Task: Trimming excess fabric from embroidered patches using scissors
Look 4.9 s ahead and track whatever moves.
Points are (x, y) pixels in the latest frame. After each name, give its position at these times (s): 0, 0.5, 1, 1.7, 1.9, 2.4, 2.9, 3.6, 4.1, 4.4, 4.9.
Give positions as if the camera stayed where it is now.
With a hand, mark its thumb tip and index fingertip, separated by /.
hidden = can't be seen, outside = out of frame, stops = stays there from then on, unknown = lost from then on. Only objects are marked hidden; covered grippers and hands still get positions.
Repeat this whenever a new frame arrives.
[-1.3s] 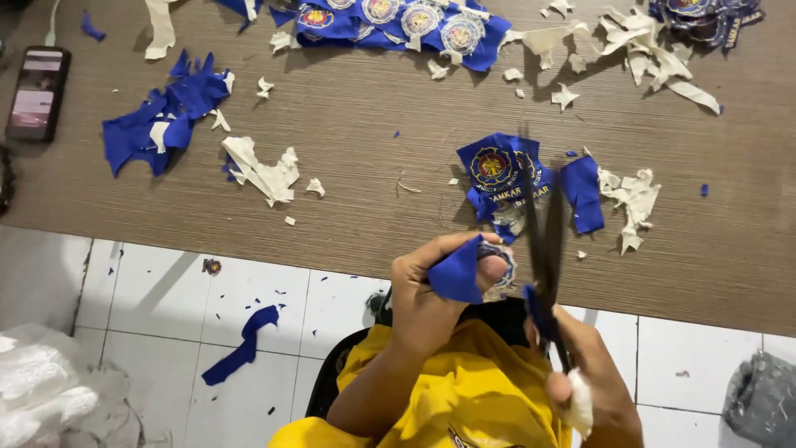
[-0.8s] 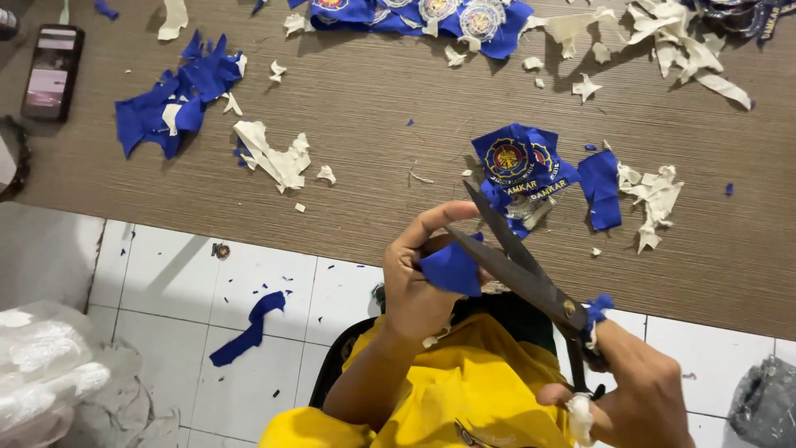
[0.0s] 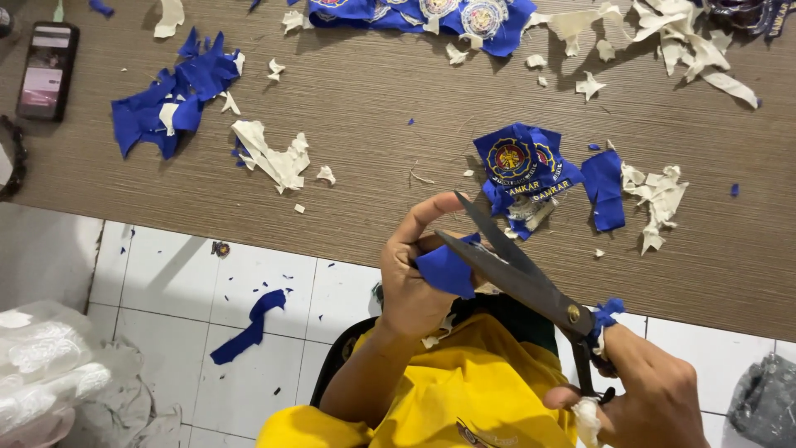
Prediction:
large black scissors: (566, 310) (569, 310) (589, 283) (663, 218) (667, 213) (674, 219) (709, 221) (778, 250) (713, 245) (681, 242) (701, 225)
blue fabric piece with round embroidered patch: (454, 266) (456, 266) (466, 248) (521, 259) (525, 248) (527, 240) (535, 237) (579, 227) (532, 240) (512, 244) (514, 256)
left hand: (480, 266)/(459, 204) (490, 267)/(461, 209) (466, 232)/(473, 225) (511, 240)/(500, 234) (429, 231)/(468, 248) (523, 264)/(517, 270) (531, 288)/(525, 268) (437, 216)/(466, 268) (487, 236)/(503, 272) (549, 255)/(542, 248) (546, 269)/(539, 240)
right hand: (544, 393)/(605, 370) (541, 383)/(574, 330) (589, 379)/(571, 351) (547, 283)/(578, 289) (551, 273)/(574, 283) (548, 272)/(575, 278) (572, 261)/(595, 269) (603, 265)/(637, 282) (562, 264)/(583, 278) (538, 264)/(556, 278) (554, 260)/(585, 266)

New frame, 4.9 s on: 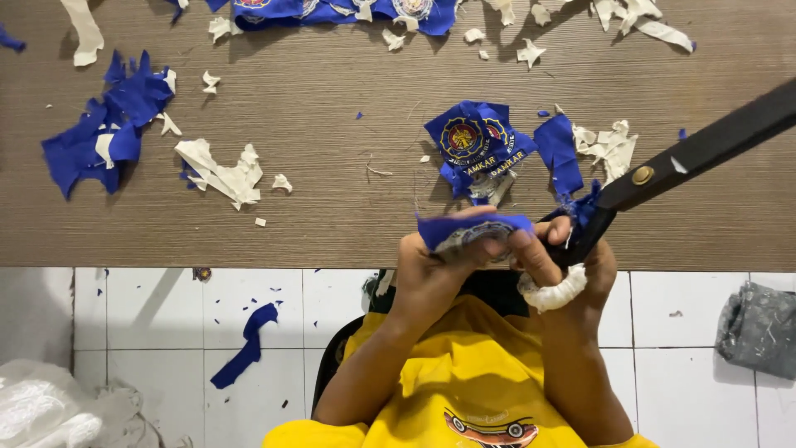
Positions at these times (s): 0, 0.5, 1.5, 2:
large black scissors: (647, 177) (686, 170) (504, 262) (486, 250)
blue fabric piece with round embroidered patch: (475, 236) (460, 217) (407, 204) (398, 204)
left hand: (506, 245)/(496, 217) (493, 247)/(479, 238) (443, 225)/(436, 215) (442, 221)/(432, 209)
right hand: (516, 234)/(546, 235) (559, 218)/(579, 233) (540, 357)/(509, 335) (515, 367)/(504, 351)

